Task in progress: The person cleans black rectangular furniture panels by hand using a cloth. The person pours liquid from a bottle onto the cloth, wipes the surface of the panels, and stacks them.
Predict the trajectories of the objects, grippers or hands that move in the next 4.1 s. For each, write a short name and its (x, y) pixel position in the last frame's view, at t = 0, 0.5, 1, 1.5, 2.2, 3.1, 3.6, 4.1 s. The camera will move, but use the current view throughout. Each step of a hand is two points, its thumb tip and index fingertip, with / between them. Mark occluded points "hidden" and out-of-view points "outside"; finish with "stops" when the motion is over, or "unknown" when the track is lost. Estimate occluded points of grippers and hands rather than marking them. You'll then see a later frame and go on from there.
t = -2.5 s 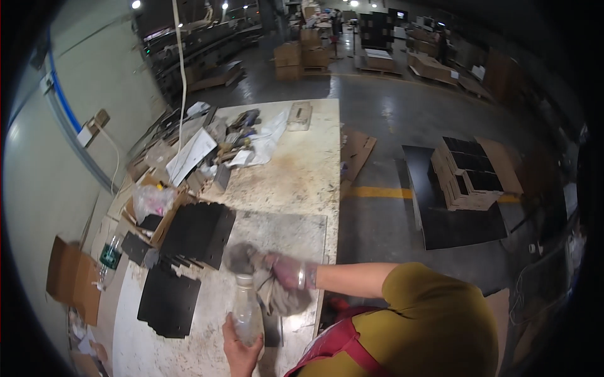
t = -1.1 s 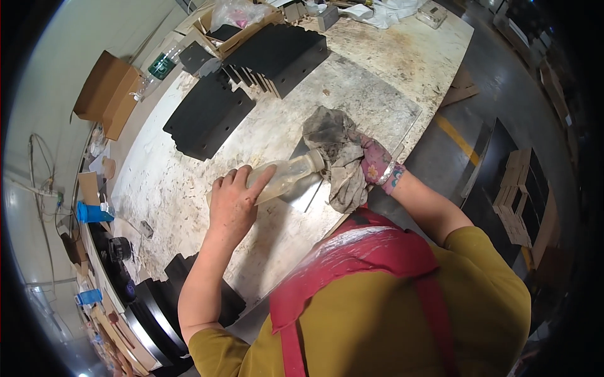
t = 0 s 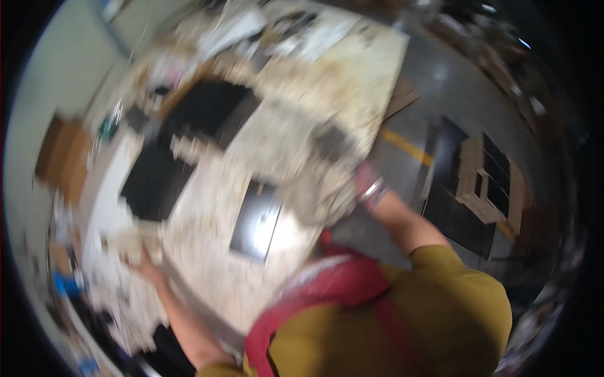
gray wiping cloth: (321, 174) (279, 204) (276, 166) (271, 184) (301, 180) (312, 154) (271, 171) (274, 145)
black rectangular panel: (256, 220) (258, 216) (258, 222) (255, 228) (260, 220) (266, 213) (257, 227) (259, 228)
left hand: (145, 242)/(124, 253) (269, 255)/(231, 236) (270, 253)/(232, 234) (268, 252)/(228, 238) (266, 258)/(227, 240) (268, 255)/(245, 235) (229, 253)/(254, 245) (232, 256)/(257, 242)
right hand: (345, 149)/(330, 145) (260, 218)/(257, 212) (264, 167)/(261, 165) (246, 222)/(242, 217) (262, 217)/(258, 210) (291, 166)/(289, 151) (257, 186)/(254, 186) (264, 160)/(260, 158)

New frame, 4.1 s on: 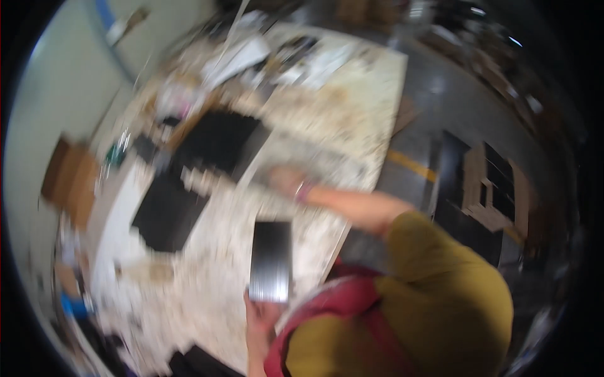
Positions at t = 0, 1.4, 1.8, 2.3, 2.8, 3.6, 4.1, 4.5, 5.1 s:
gray wiping cloth: (279, 176) (293, 188) (297, 186) (298, 185) (293, 194) (302, 143) (299, 167) (278, 222) (307, 164)
black rectangular panel: (272, 261) (255, 269) (251, 278) (222, 337) outside (202, 372) stops
black rectangular panel: (248, 153) (248, 153) (248, 153) (248, 153) (248, 153) (248, 153) (245, 193) (268, 256) (274, 245)
left hand: (246, 288)/(270, 273) (236, 288)/(213, 280) (259, 288)/(233, 273) (197, 368)/(184, 366) (205, 376)/outside (229, 194)/(211, 188) (226, 223)/(217, 216) (258, 278)/(250, 270) (260, 280)/(246, 273)
right hand: (270, 192)/(266, 190) (286, 206)/(288, 206) (288, 207)/(293, 207) (285, 210)/(282, 199) (298, 195)/(292, 181) (289, 131)/(289, 114) (276, 172)/(271, 159) (250, 242)/(240, 238) (302, 161)/(297, 151)

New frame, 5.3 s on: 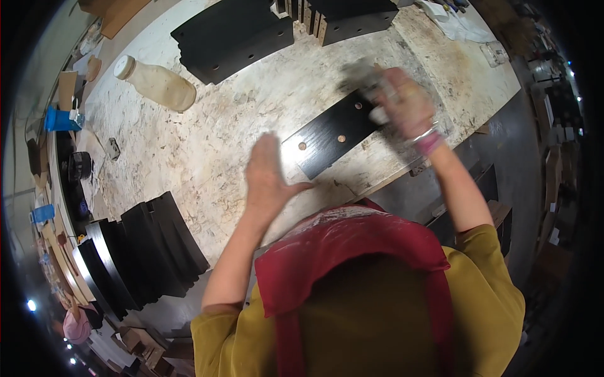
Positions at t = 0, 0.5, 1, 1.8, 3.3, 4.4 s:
gray wiping cloth: (382, 99) (351, 129) (370, 93) (370, 84) (422, 100) (339, 112)
black rectangular panel: (329, 135) (335, 116) (327, 133) (334, 132) (339, 120) (308, 134)
left hand: (305, 178)/(273, 133) (315, 172)/(284, 133) (315, 174)/(279, 134) (313, 174)/(283, 134) (304, 151)/(297, 142) (273, 152)/(314, 169)
right hand: (380, 95)/(376, 76) (320, 139)/(307, 133) (357, 99)/(349, 92) (367, 79)/(362, 66) (416, 93)/(416, 84) (339, 116)/(334, 100)

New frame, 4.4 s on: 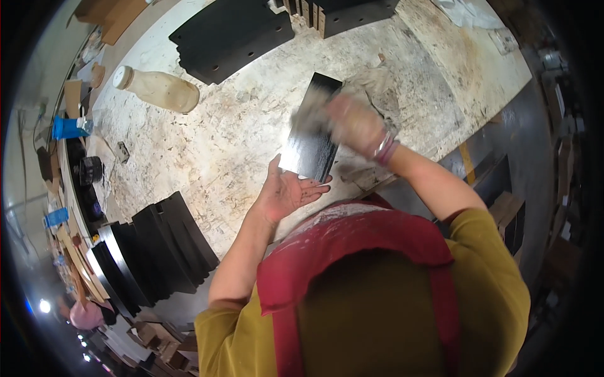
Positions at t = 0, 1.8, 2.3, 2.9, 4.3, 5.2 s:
gray wiping cloth: (344, 106) (368, 91) (396, 31) (411, 90) (328, 102) (330, 106)
black rectangular panel: (312, 129) (171, 242) (176, 234) stops
black rectangular panel: hidden (365, 12) (365, 12) (320, 131) (297, 138) (289, 141)
black rectangular panel: hidden (361, 3) (361, 3) (320, 100) hidden hidden
left hand: (278, 148)/(322, 163) (178, 218)/(158, 205) (347, 30)/(324, 17) (295, 128)/(261, 116) (298, 168)/(260, 129) (295, 170)/(249, 133)
right hand: (344, 109)/(338, 93) (373, 100)/(372, 81) (424, 21)/(411, 12) (427, 67)/(411, 62) (309, 113)/(298, 106) (309, 91)/(309, 91)

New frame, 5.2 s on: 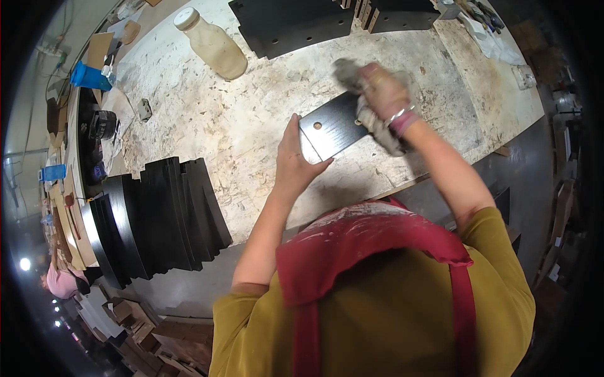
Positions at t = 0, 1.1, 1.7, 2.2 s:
gray wiping cloth: (373, 102) (435, 122) (416, 115) (398, 82)
black rectangular panel: (335, 125) (368, 105) (363, 101) (364, 112)
left hand: (328, 159)/(292, 114) (343, 115)/(341, 109) (338, 134)/(314, 92) (340, 154)/(327, 103)
right hand: (356, 85)/(355, 85) (436, 115)/(441, 105) (411, 114)/(412, 104) (380, 85)/(373, 73)

